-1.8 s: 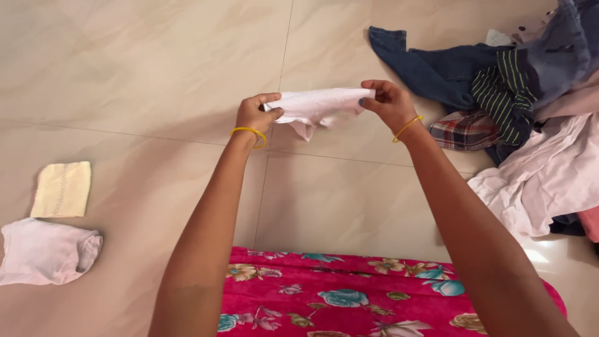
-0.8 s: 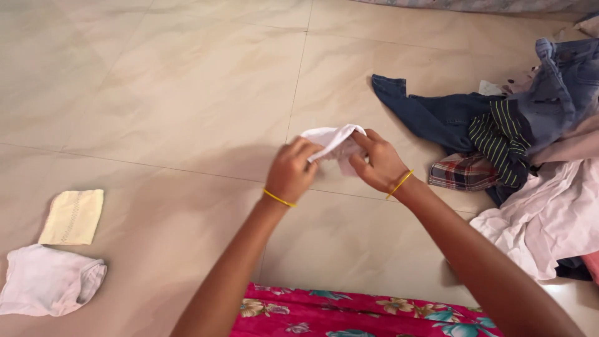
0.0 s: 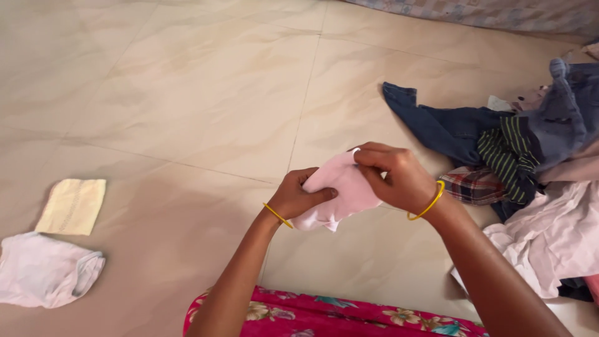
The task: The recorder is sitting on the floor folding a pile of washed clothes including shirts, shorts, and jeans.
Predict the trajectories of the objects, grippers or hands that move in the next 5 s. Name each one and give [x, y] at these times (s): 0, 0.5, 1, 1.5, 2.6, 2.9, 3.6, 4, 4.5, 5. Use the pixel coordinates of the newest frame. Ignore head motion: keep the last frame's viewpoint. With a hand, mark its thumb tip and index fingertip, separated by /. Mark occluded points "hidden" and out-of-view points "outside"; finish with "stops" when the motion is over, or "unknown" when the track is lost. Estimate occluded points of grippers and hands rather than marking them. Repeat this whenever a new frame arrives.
small white garment: [339, 190] [181, 224] outside [35, 229] [34, 209] [78, 216] stops
dark green-striped shorts: [508, 157] [508, 157] [508, 157] [508, 157] [508, 157] [508, 157] [508, 157] [501, 149] [352, 202] [326, 210]
left hand: [333, 195]/[334, 179] [171, 225]/[178, 221] outside [19, 233]/[26, 223] [11, 220]/[19, 216] [53, 215]/[21, 206] [288, 246]/[275, 228] [280, 261]/[268, 230] [277, 243]/[267, 224] [313, 222]/[302, 235]
right hand: [359, 171]/[351, 164] [274, 229]/[267, 209] [285, 290]/[287, 230] [283, 291]/[286, 231] [282, 295]/[284, 231] [282, 295]/[284, 230] [318, 256]/[314, 222] [514, 166]/[558, 171] [368, 220]/[368, 204] [348, 211]/[366, 203]

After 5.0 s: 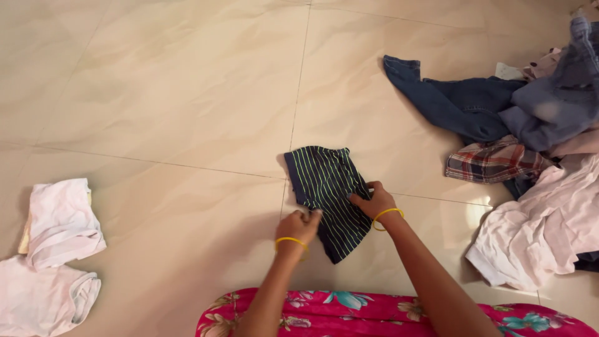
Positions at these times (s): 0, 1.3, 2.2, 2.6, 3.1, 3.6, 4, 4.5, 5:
dark green-striped shorts: [329, 198] [314, 167] [312, 174] [150, 221] [24, 313] stops
light blue jeans: [560, 94] [560, 94] [560, 94] [560, 94] [560, 94] [560, 94] [560, 94] outside [460, 134]
left hand: [316, 212]/[305, 225] [301, 165]/[298, 150] [317, 189]/[317, 183] [124, 218]/[135, 209] [3, 336]/outside [205, 235]/[169, 233] [307, 265]/[284, 226] [302, 269]/[282, 228] [308, 264]/[287, 221]
right hand: [352, 197]/[369, 187] [338, 171]/[343, 153] [350, 222]/[369, 203] [357, 222]/[375, 203] [358, 222]/[376, 204] [359, 221]/[379, 203] [443, 173]/[451, 164] [576, 114]/outside unknown

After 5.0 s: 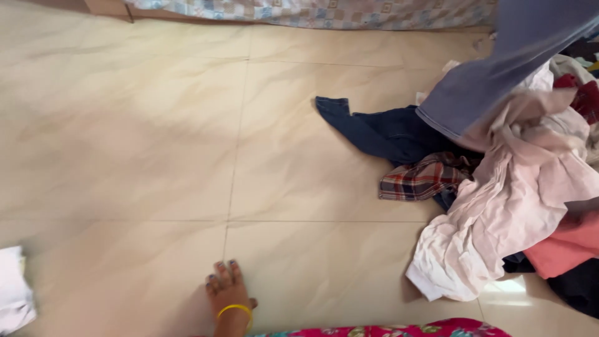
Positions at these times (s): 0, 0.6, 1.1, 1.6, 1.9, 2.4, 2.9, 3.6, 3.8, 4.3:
light blue jeans: [357, 158] [228, 214] [223, 219] [194, 230] [196, 223] [201, 232] [178, 227] [123, 217] stops
left hand: [255, 303]/[231, 261] [205, 289]/[196, 284] [139, 238]/[146, 252] [90, 222]/[97, 229] [92, 203]/[78, 196] [90, 278]/[56, 289] [127, 262]/[104, 249] [121, 243]/[102, 230] [161, 215]/[154, 200] [161, 208]/[146, 198]

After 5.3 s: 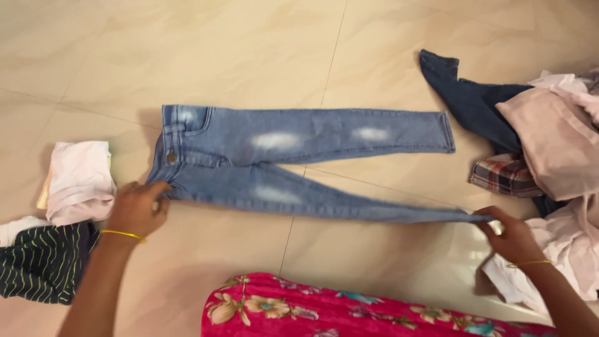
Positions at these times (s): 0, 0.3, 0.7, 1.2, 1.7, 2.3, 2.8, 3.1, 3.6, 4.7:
light blue jeans: [290, 183] [311, 135] [304, 130] [342, 164] [337, 162] [310, 151] [304, 153] [247, 138] [255, 146] [99, 78]
left hand: [168, 198]/[169, 188] [160, 113]/[165, 104] [199, 106]/[182, 87] [291, 176]/[266, 146] [437, 238]/[422, 188] [332, 192]/[329, 174] [353, 212]/[342, 162] [309, 180]/[309, 178] [279, 165]/[277, 176] [100, 83]/[23, 96]
right hand: [480, 224]/[477, 216] [493, 140]/[498, 141] [426, 128]/[462, 120] [487, 190]/[501, 193] [463, 165]/[477, 160] [411, 169]/[412, 159] [390, 156]/[398, 153] [248, 120]/[275, 86] [320, 146]/[319, 125] [342, 185]/[361, 167]

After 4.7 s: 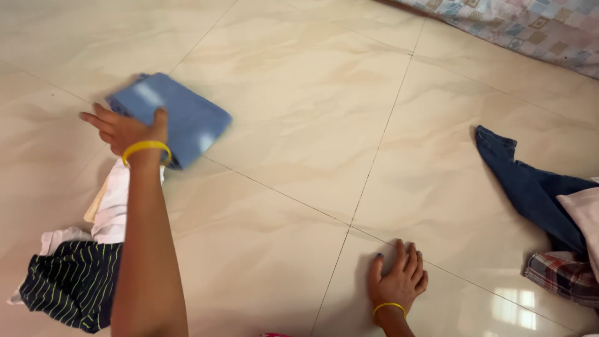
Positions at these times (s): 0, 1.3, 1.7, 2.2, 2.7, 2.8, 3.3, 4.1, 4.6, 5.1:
beige-pink trousers: [584, 215] outside outside [593, 261] [364, 253] [357, 249] [359, 241] [377, 237] [362, 232] [375, 235]
left hand: [172, 120]/[104, 123] [343, 315]/[349, 290] [369, 297]/[358, 302] [345, 212]/[362, 208] [298, 227]/[295, 231] [310, 229]/[302, 230] [303, 186]/[298, 198] [323, 202]/[321, 202] [304, 200]/[284, 197] [310, 207]/[308, 196]
right hand: [381, 257]/[402, 242] outside outside outside [444, 300]/[440, 284] [397, 304]/[392, 291] [418, 299]/[416, 293] [343, 266]/[348, 228] [432, 201]/[457, 199] [502, 231]/[516, 230]

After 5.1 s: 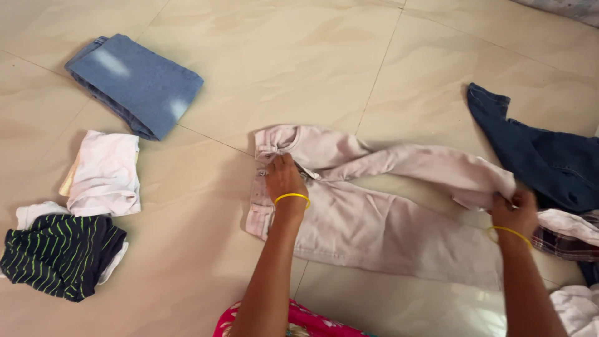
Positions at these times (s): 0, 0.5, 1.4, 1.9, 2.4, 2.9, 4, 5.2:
beige-pink trousers: [356, 201] [368, 201] [360, 199] [355, 201] [363, 199] [357, 199] [368, 204] [333, 171]
pale pink long-sleeved shirt: [578, 309] [578, 309] [578, 309] [578, 309] outside [581, 313] outside outside
left hand: [293, 175]/[291, 164] [308, 172]/[304, 171] [286, 167]/[280, 169] [267, 149]/[258, 163] [270, 158]/[257, 153] [268, 153]/[252, 158] [268, 253]/[279, 221] [276, 145]/[272, 127]
right hand: [491, 196]/[505, 194] [324, 205]/[323, 174] [312, 168]/[317, 168] [477, 187]/[502, 193] [531, 193]/[526, 190] [559, 206]/[549, 171] [472, 292]/[468, 264] [444, 188]/[460, 164]

